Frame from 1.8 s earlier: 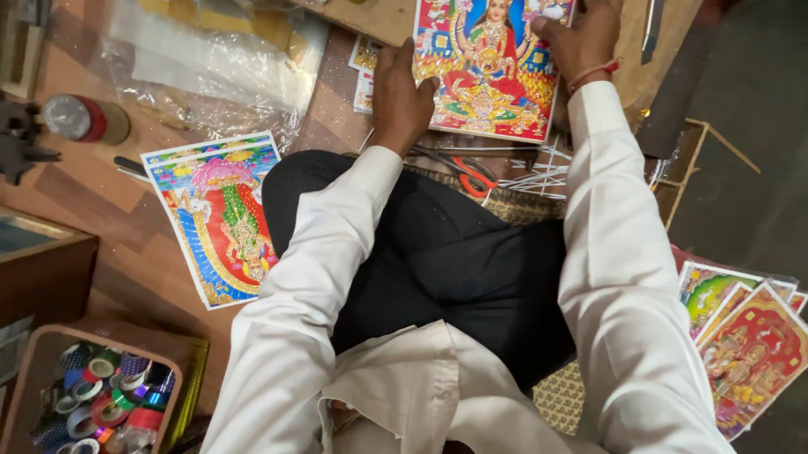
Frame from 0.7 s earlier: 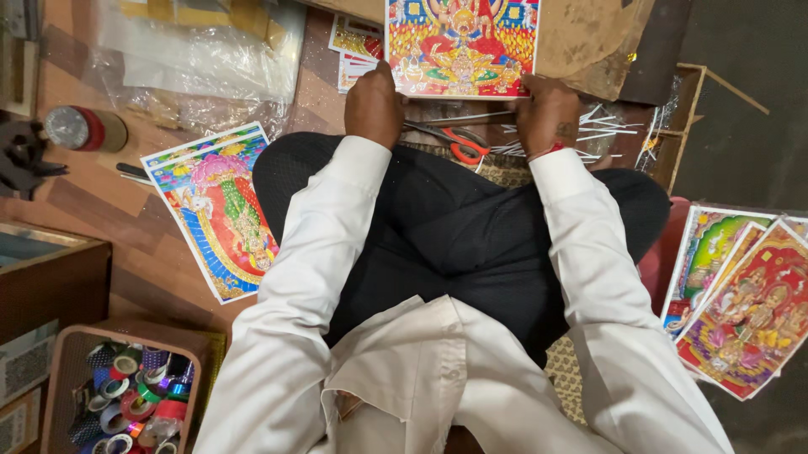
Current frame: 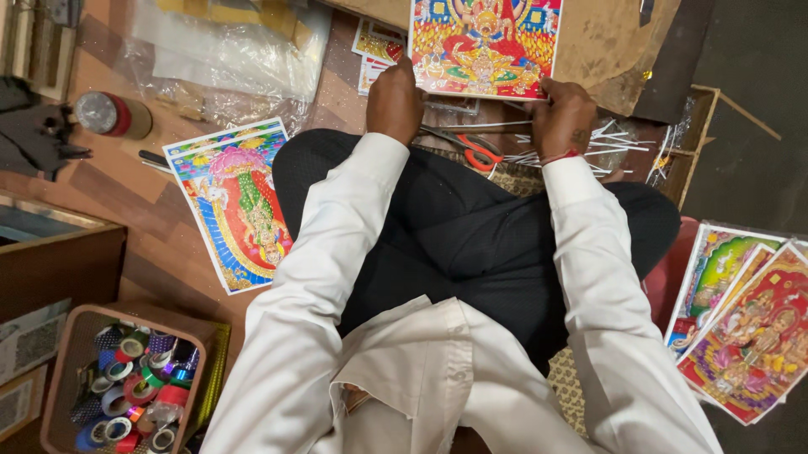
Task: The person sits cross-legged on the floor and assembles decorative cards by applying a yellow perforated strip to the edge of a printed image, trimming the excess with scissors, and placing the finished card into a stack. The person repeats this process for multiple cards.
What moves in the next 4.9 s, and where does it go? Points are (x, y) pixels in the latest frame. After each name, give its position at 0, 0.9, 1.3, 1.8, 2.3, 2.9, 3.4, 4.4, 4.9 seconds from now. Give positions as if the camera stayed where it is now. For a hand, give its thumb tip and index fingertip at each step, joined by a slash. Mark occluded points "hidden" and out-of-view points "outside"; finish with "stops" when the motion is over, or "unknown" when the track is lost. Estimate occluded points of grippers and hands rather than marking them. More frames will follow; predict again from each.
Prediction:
red goddess print on backing board: (486, 32) (481, 0) stops
clear plastic sheet: hidden hidden hidden (236, 65) (240, 60) (238, 51) (230, 57) (131, 69) (493, 151)
left hand: (418, 92)/(410, 75) (188, 79)/(176, 88) (235, 43)/(233, 13) outside outside outside outside (104, 114)/(64, 110) (477, 129)/(483, 118)
right hand: (532, 104)/(544, 81) (501, 112)/(509, 95) (451, 158)/(450, 148) (439, 172)/(442, 161) (436, 167)/(439, 156) (434, 166)/(438, 156) (431, 165)/(435, 152) (440, 151)/(455, 141) (486, 177)/(487, 161)

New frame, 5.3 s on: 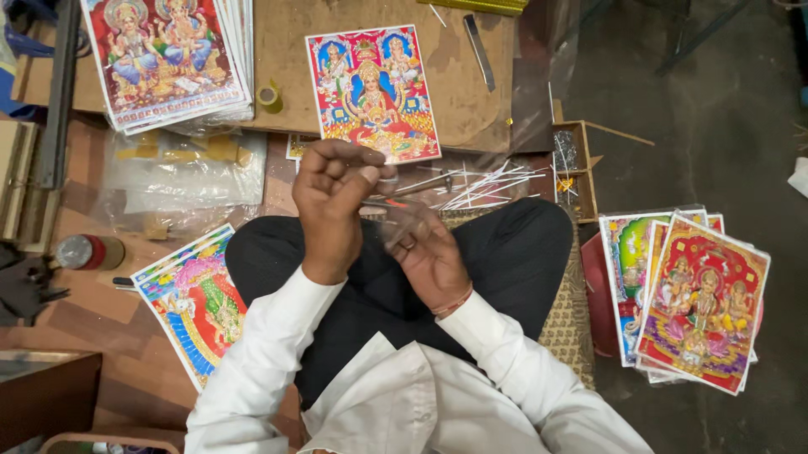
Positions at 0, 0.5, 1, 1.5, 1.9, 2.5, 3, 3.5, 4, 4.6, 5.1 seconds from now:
red goddess print on backing board: (374, 96) (374, 96) (374, 96) (387, 143) (385, 145) (389, 151) (384, 144) (380, 140) stops
clear plastic sheet: (436, 183) (381, 166) (383, 130) (389, 146) (387, 147) (391, 153) (387, 147) stops
left hand: (368, 173)/(355, 150) (305, 142)/(308, 121) (325, 120)/(313, 114) (329, 148)/(324, 150) (338, 160)/(323, 143) (336, 184)/(338, 175) (335, 172)/(336, 163) (333, 169)/(336, 164) stops
right hand: (424, 225)/(409, 205) (444, 185)/(446, 169) (441, 104)/(449, 83) (436, 131)/(446, 121) (436, 141)/(446, 126) (438, 167)/(438, 144) (433, 161)/(436, 141) stops

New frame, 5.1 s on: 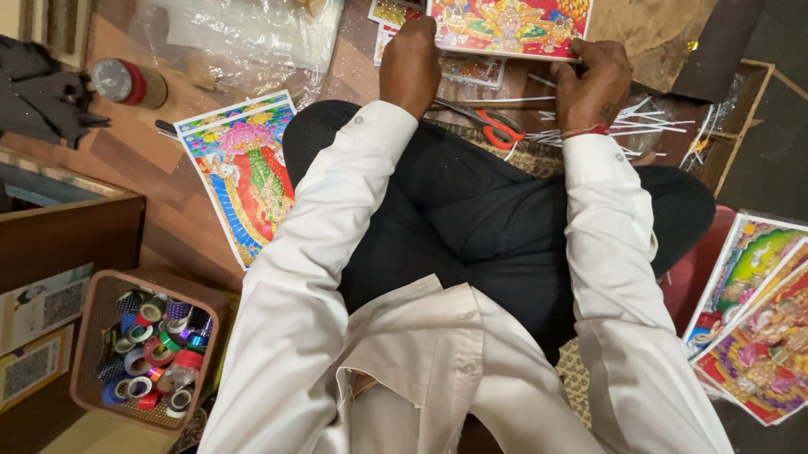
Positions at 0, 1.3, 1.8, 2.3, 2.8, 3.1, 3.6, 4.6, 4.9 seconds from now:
yellow dotted tape roll: hidden outside (491, 115) (478, 104) (396, 66) (397, 59) (400, 58) (414, 67) hidden
yellow dotted tape strip: hidden hidden hidden (505, 100) (491, 75) (494, 74) (496, 73) stops
left hand: (427, 45)/(430, 39) (451, 16)/outside (485, 125)/(483, 113) (489, 112)/(469, 98) (423, 74)/(388, 71) (422, 62)/(407, 58) (425, 61)/(411, 58) (429, 68)/(414, 63) (430, 49)/(416, 51)
right hand: (563, 68)/(575, 44) (530, 104)/(540, 79) (520, 110)/(520, 102) (530, 97)/(534, 97) (573, 82)/(572, 85) (576, 77)/(573, 85) (580, 72)/(575, 86) (583, 70)/(591, 66) (585, 70)/(592, 67)

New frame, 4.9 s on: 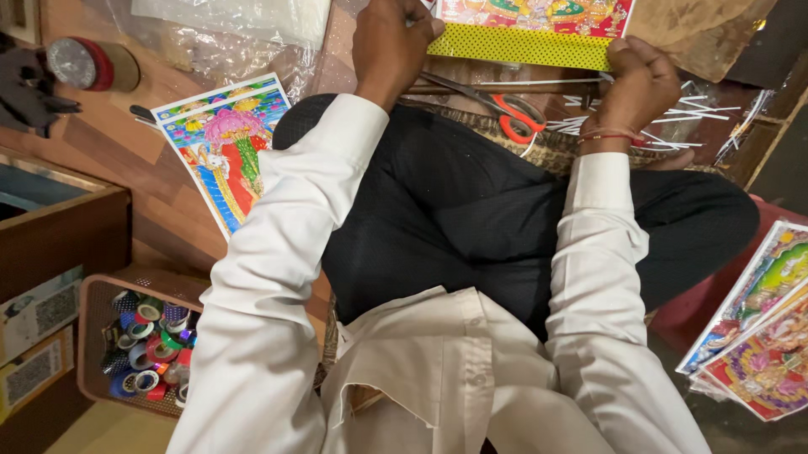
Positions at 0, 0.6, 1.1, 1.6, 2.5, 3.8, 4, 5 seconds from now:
yellow dotted tape strip: (521, 47) (520, 43) (518, 40) (558, 46) (515, 45) (533, 45) stops
orange-handled scissors: (495, 107) (495, 107) (495, 107) (495, 107) (495, 107) (498, 105) (513, 119) (442, 125)
left hand: (439, 23)/(423, 24) (439, 22)/(422, 26) (442, 18)/(426, 17) (442, 18)/(430, 12) (445, 21)/(431, 10) (457, 22)/(437, 10) (456, 21)/outside (455, 12)/(447, 9)
right hand: (619, 46)/(627, 42) (622, 45)/(628, 37) (581, 27)/(601, 20) (460, 17)/(497, 9) (610, 42)/(621, 30) (514, 122)/(515, 92) (531, 142)/(533, 109) (449, 141)/(431, 136)

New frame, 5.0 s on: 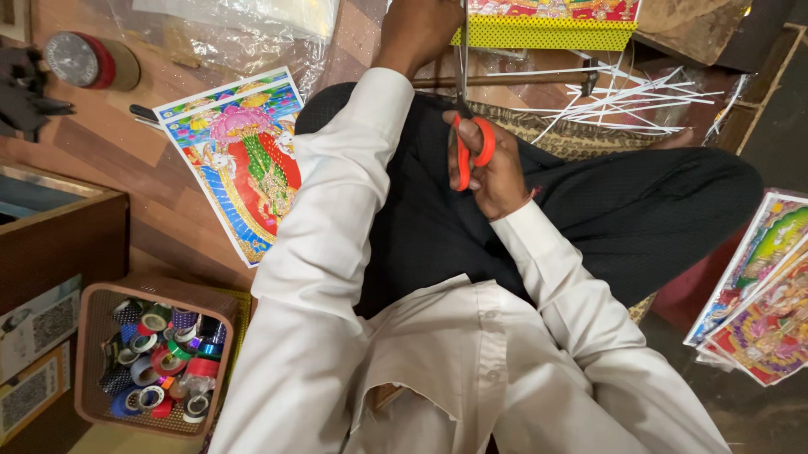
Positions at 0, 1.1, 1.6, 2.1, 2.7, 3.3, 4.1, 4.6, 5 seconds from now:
red goddess print on backing board: (550, 10) (550, 10) (550, 10) outside outside outside outside (723, 201) (729, 200)
yellow dotted tape strip: (545, 34) (543, 32) (543, 32) (555, 37) (551, 22) (530, 31) (656, 71) (750, 220) (750, 214)
orange-handled scissors: (463, 107) (484, 127) (527, 107) (523, 98) (523, 98) (523, 98) (523, 98) hidden hidden
left hand: (462, 3)/(452, 2) (442, 12)/outside unknown
right hand: (469, 124)/(446, 122) (478, 152)/(476, 128) (538, 113)/(532, 104) (595, 24)/outside (567, 36)/(606, 1) (618, 26)/outside (634, 65)/(641, 33) (724, 235)/(722, 193) (681, 186)/outside

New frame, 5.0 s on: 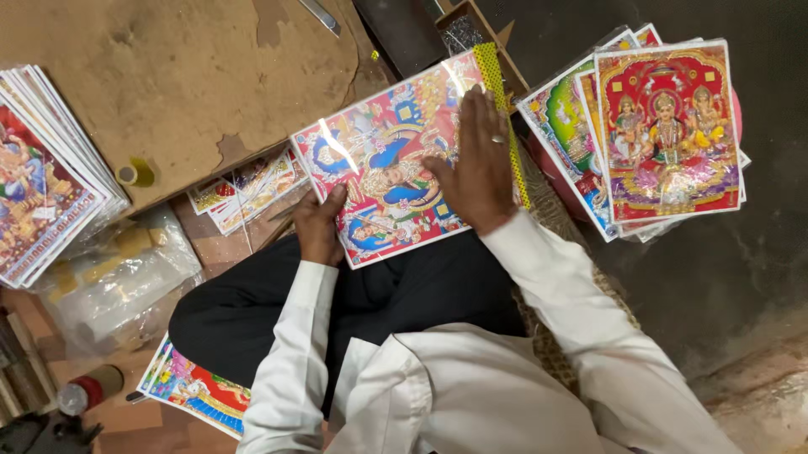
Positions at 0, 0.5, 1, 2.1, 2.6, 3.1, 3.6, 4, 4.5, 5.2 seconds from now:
red goddess print on backing board: (407, 159) (398, 159) (406, 160) (408, 157) (415, 160) (351, 166) (315, 200) (299, 191) (277, 166) (256, 96)
yellow dotted tape strip: (504, 124) (480, 76) (498, 121) (500, 134) (503, 133) (345, 146) (278, 177) (255, 141) (233, 117) outside
left hand: (341, 188)/(341, 181) (341, 192)/(340, 183) (339, 195)/(337, 187) (334, 190)/(331, 180) (336, 188)/(339, 177) (353, 215)/(364, 219) (362, 229)/(381, 245) (356, 224)/(378, 234) (331, 202)/(351, 189) (258, 200)/(260, 184)
right hand: (429, 157)/(476, 91) (438, 99)/(477, 36) (483, 214)/(522, 168) (472, 99)/(457, 83) (511, 212)/(491, 202) (433, 166)/(455, 12) (337, 36)/(320, 28) (296, 37)/(300, 10) (184, 297)/(172, 144) (298, 186)/(299, 158)

